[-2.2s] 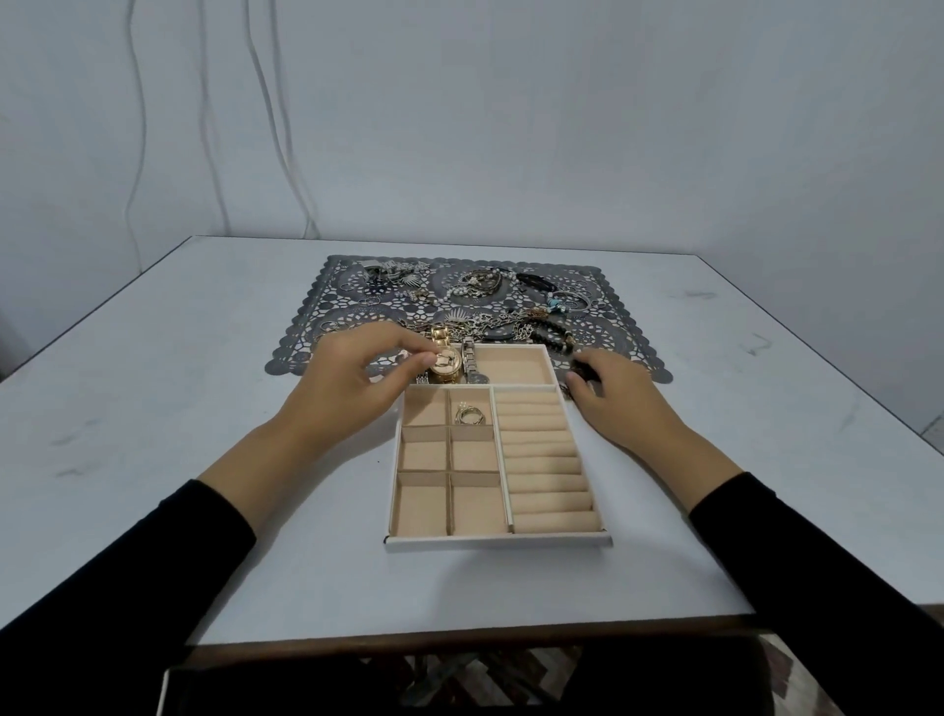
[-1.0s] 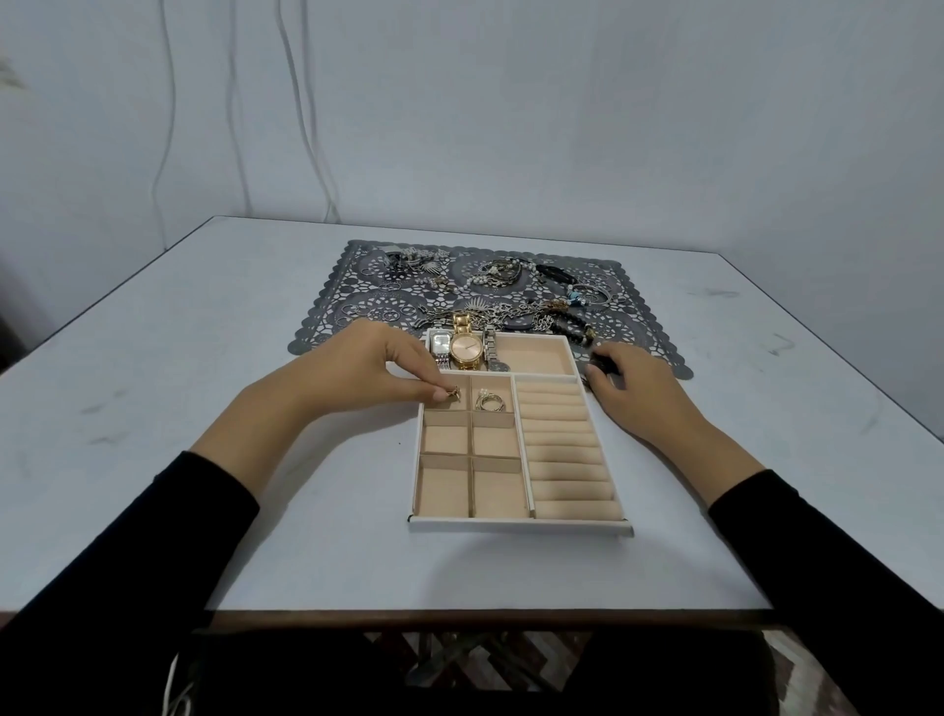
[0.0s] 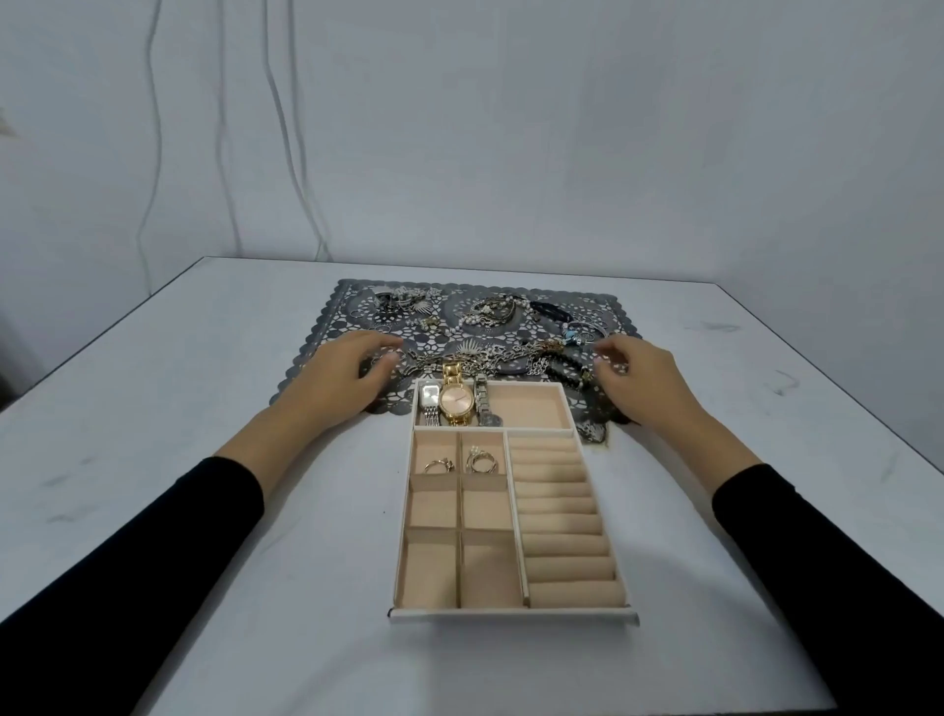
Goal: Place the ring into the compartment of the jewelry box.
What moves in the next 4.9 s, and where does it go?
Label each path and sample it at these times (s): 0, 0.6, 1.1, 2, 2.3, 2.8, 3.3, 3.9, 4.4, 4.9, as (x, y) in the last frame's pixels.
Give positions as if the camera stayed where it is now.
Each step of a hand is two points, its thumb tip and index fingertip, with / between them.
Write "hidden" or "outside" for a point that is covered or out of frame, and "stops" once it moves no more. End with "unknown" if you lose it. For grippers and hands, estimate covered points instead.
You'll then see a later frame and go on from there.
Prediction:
small pearl flower earring: hidden hidden (474, 310) (488, 297) (485, 292) (496, 291) (515, 313) (508, 385) (492, 425) (476, 454)
small pearl flower earring: hidden hidden hidden (427, 322) (421, 313) (428, 300) (430, 318) (428, 361) (427, 366) (416, 356)
left hand: (394, 353)/(401, 339) (425, 325)/(428, 313) (427, 322)/(429, 318) (423, 313)/(426, 312) (417, 300)/(421, 299) (423, 289)/(425, 286) (425, 311)/(430, 304) (419, 354)/(425, 344) (420, 360)/(424, 348) (411, 348)/(413, 337)
right hand: (598, 357)/(593, 344) (517, 320)/(514, 316) (483, 308)/(475, 300) (493, 289)/(490, 288) (491, 284)/(488, 282) (499, 286)/(497, 277) (522, 308)/(520, 295) (517, 381)/(512, 360) (497, 423)/(491, 398) (481, 447)/(473, 433)

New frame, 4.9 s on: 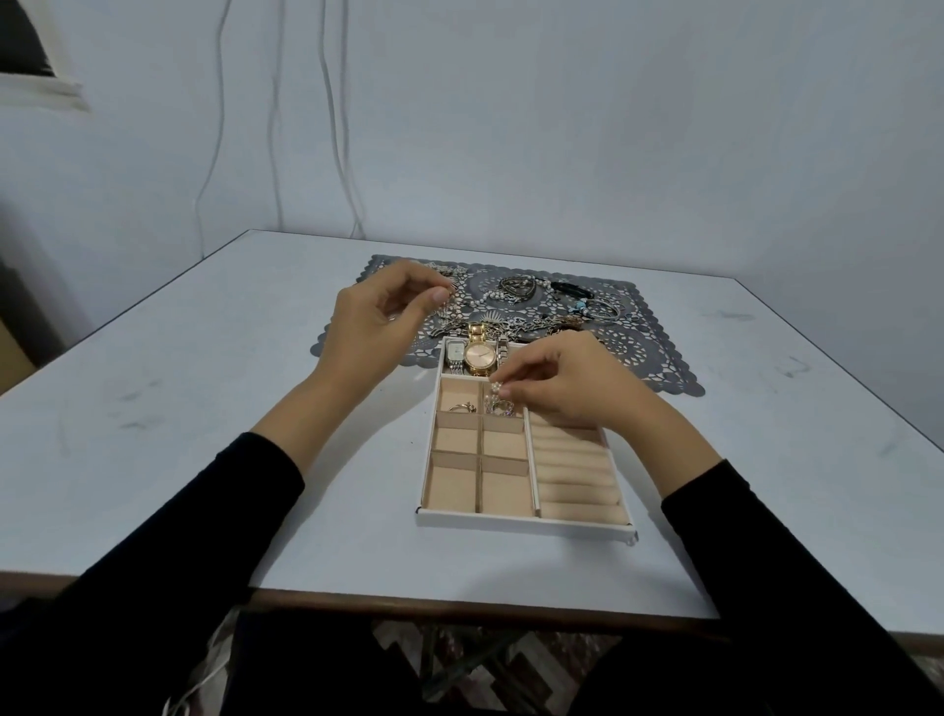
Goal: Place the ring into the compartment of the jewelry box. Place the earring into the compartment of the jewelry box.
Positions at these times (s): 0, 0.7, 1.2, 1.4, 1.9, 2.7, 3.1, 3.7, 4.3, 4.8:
small pearl flower earring: (448, 304) (452, 316) (459, 341) (458, 355) (455, 394) (452, 404) stops
left hand: (445, 295)/(447, 285) (448, 305)/(451, 297) (451, 329)/(457, 318) (454, 342)/(460, 331) (453, 378)/(462, 374) (450, 372)/(457, 370) (409, 318)/(414, 312) (440, 305)/(445, 291) (460, 299)/(467, 290) (485, 296)/(485, 295)
right hand: (502, 393)/(495, 380) (501, 392)/(489, 381) (598, 366)/(595, 343) (602, 392)/(601, 376) (602, 393)/(602, 380) (602, 391)/(603, 377) (629, 356)/(617, 359) (578, 304)/(575, 295) (564, 294)/(556, 290) (557, 287)/(552, 279)

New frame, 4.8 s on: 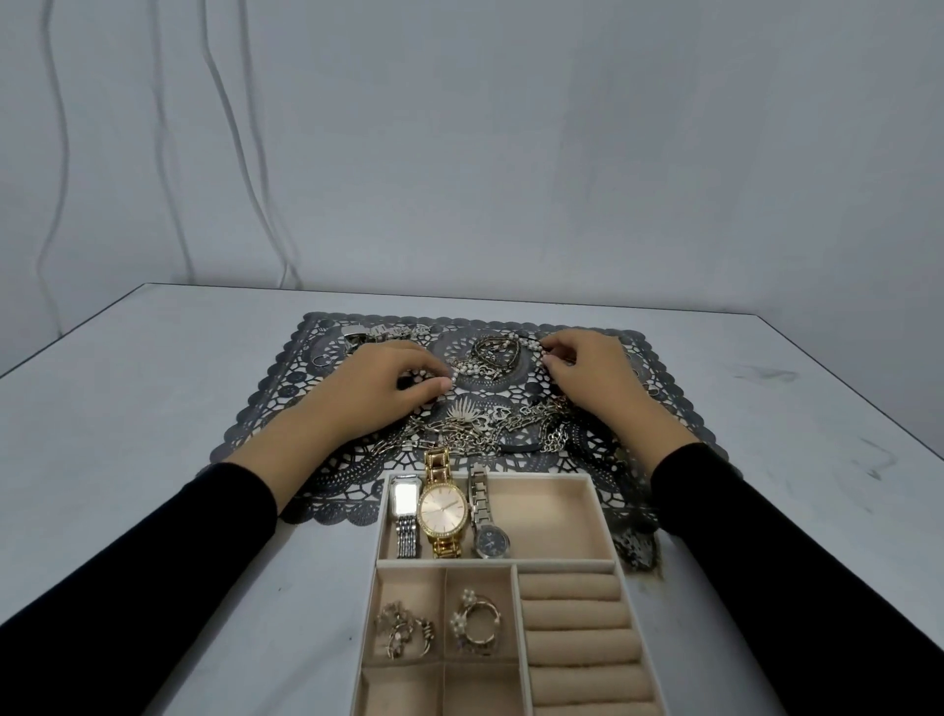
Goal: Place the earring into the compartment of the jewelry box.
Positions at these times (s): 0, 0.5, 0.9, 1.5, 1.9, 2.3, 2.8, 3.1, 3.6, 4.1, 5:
long pearl earring with black clover: hidden (536, 368) (534, 371) (545, 343) (552, 321) (572, 320) (566, 370) (567, 403) (511, 518) (474, 598) (478, 632)
long pearl earring with black clover: (460, 373) (462, 371) (459, 378) (446, 360) (442, 366) (437, 372) (435, 394) (411, 412) (402, 405) (381, 402) (400, 401)
left hand: (451, 382)/(452, 374) (451, 371)/(454, 367) (457, 374)/(455, 374) (446, 325)/(449, 323) (446, 308)/(449, 304) (435, 297)/(438, 288) (422, 312)/(425, 298) (413, 316)/(414, 299) (399, 312)/(400, 295) (377, 302)/(376, 286) (387, 318)/(388, 301)
right hand: (549, 354)/(542, 340) (539, 354)/(539, 354) (548, 355)/(531, 359) (554, 314)/(544, 310) (560, 291)/(556, 282) (579, 283)/(583, 265) (580, 316)/(592, 283) (580, 341)/(590, 298) (537, 448)/(521, 384) (505, 524)/(489, 491) (485, 593)/(477, 577)

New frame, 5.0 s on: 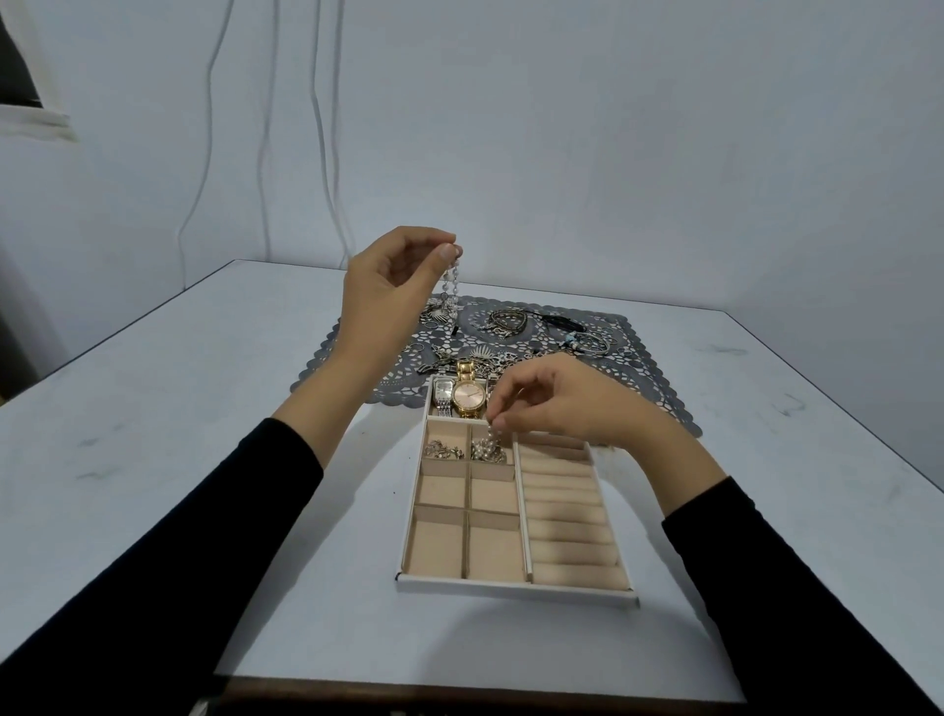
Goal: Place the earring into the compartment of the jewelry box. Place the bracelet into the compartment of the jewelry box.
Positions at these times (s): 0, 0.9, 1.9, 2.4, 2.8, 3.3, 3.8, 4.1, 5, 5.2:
long pearl earring with black clover: (453, 303) (456, 335) (455, 376) (453, 423) (451, 433) (450, 445) stops
left hand: (450, 252)/(452, 242) (458, 281)/(459, 272) (449, 316)/(454, 307) (450, 375)/(458, 363) (451, 400)/(462, 388) (450, 427)/(465, 421) (430, 393)/(440, 381) (415, 347)/(422, 335) (480, 320)/(490, 314) (500, 317)/(508, 311)
right hand: (496, 426)/(492, 418) (515, 398)/(505, 395) (600, 419)/(604, 424) (599, 419)/(605, 427) (599, 419)/(606, 432) (599, 419)/(605, 426) (603, 416)/(603, 419) (631, 381)/(620, 380) (563, 329)/(562, 323) (562, 329)/(560, 323)

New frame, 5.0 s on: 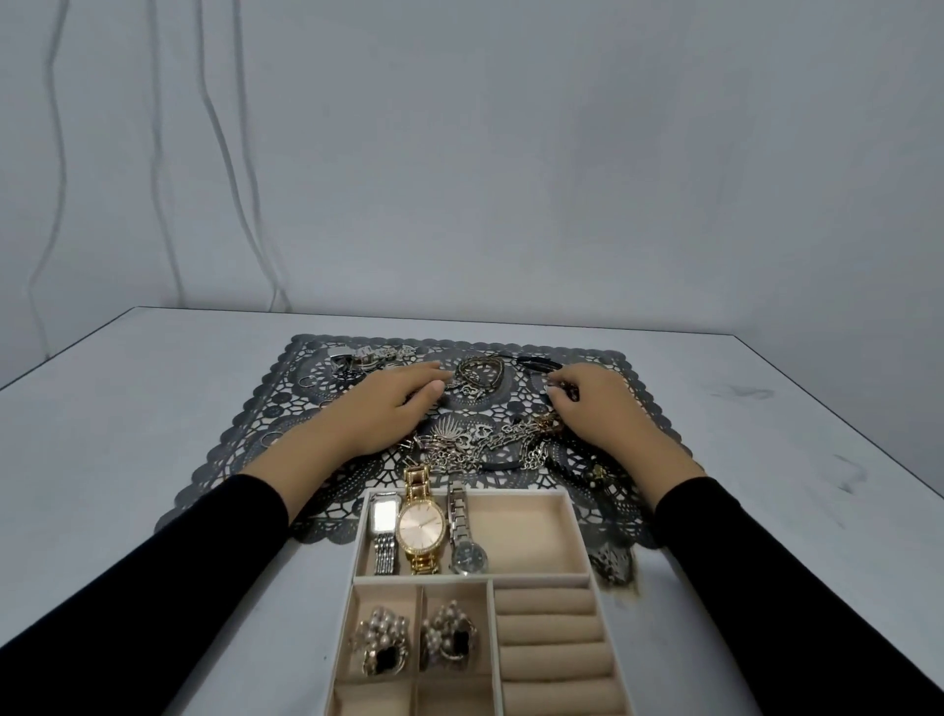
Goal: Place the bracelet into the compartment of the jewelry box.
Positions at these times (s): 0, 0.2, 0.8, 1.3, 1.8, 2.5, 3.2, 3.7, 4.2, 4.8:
black beaded bracelet: (581, 464) (581, 464) (581, 464) (571, 462) (564, 444) (555, 376) (539, 350) (537, 403) (484, 590) outside
translucent golden beaded bracelet: (479, 373) (479, 373) (479, 373) (482, 384) (482, 384) (482, 378) (453, 326) (419, 369) (387, 471) (378, 483)
left hand: (440, 384)/(455, 369) (467, 377)/(478, 364) (475, 381)/(479, 383) (476, 397)/(477, 384) (480, 390)/(473, 388) (478, 346)/(480, 344) (449, 289)/(454, 276) (408, 323)/(414, 302) (372, 434)/(378, 409) (365, 445)/(367, 423)
right hand: (550, 384)/(548, 372) (549, 386)/(545, 374) (547, 424)/(541, 419) (540, 434)/(535, 429) (544, 405)/(543, 403) (558, 339)/(557, 333) (545, 308)/(544, 295) (542, 347)/(538, 328) (507, 527)/(492, 496) (458, 708)/(445, 659)

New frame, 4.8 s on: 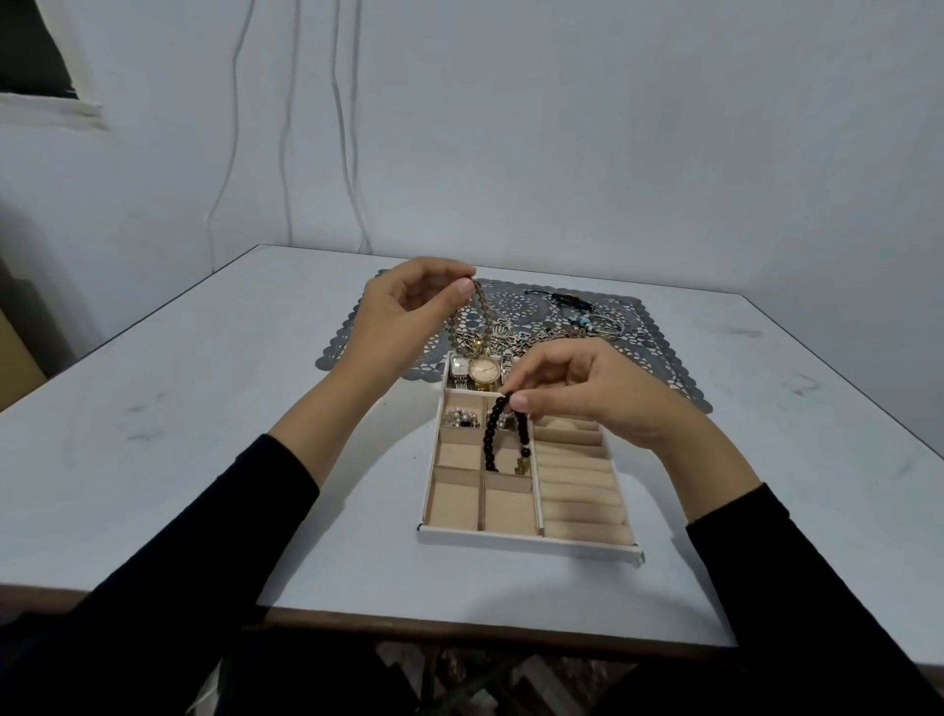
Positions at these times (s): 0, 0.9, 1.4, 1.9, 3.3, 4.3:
black beaded bracelet: (507, 435) (507, 454) stops
translucent golden beaded bracelet: (469, 319) (469, 320) (473, 325) (471, 325) (478, 357) (464, 428)
left hand: (469, 287)/(472, 271) (470, 291)/(473, 276) (471, 296)/(475, 280) (472, 296)/(476, 281) (475, 326)/(479, 309) (454, 404)/(463, 381)
right hand: (516, 405)/(508, 393) (523, 450)/(514, 436) (511, 467)/(502, 454) (502, 453)/(486, 433) (628, 406)/(630, 384) (629, 412)/(627, 399)

